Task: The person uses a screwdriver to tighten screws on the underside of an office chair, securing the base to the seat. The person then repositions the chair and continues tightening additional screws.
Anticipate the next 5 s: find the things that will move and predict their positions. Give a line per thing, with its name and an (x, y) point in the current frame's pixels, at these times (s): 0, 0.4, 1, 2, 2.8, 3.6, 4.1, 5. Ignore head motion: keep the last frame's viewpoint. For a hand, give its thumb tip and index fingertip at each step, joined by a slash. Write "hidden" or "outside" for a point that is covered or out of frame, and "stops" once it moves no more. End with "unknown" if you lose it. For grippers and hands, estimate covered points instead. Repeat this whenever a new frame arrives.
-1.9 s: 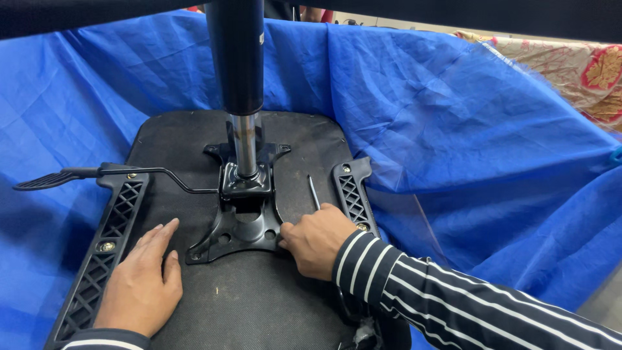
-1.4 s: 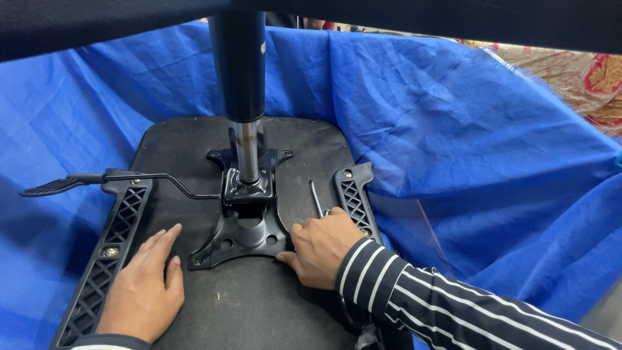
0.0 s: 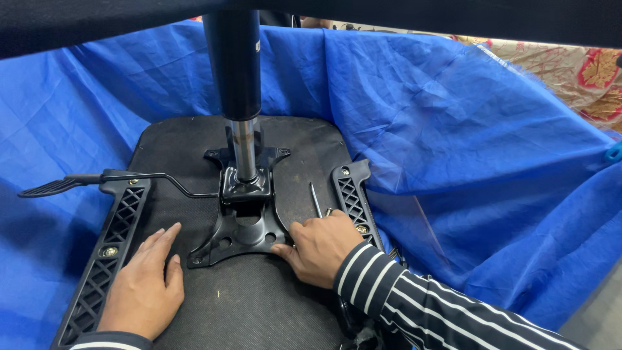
right hand: (278, 247)/(309, 253) (283, 249)/(312, 255) (284, 245)/(308, 257) (285, 247)/(300, 243) (289, 248)/(299, 239) (296, 253)/(303, 251) (283, 253)/(289, 245) (333, 220)/(338, 214)

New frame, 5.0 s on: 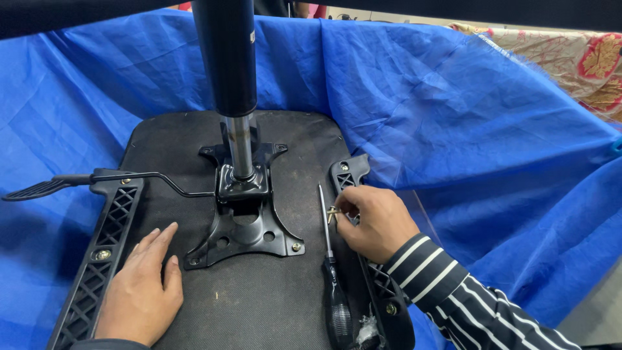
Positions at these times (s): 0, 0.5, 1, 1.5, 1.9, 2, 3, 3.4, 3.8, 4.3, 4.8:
brass screw: (332, 210) (191, 248) (189, 257) (189, 258) hidden hidden hidden hidden hidden hidden hidden
left hand: (173, 260)/(170, 224) (177, 264)/(184, 238) (183, 263)/(190, 244) (186, 267)/(188, 234) (187, 266)/(185, 221) (190, 265)/(184, 219) (184, 275)/(185, 231) (180, 277)/(181, 235) (184, 276)/(182, 220) (189, 277)/(184, 226) (190, 276)/(184, 222)
right hand: (335, 217)/(339, 210) (201, 253)/(194, 243) (194, 261)/(199, 254) (194, 263)/(184, 253) (196, 262)/(191, 254) (191, 264)/(190, 255) (177, 270)/(208, 257) (180, 267)/(203, 256) (184, 268)/(204, 261) (186, 268)/(203, 252) (188, 272)/(190, 252)

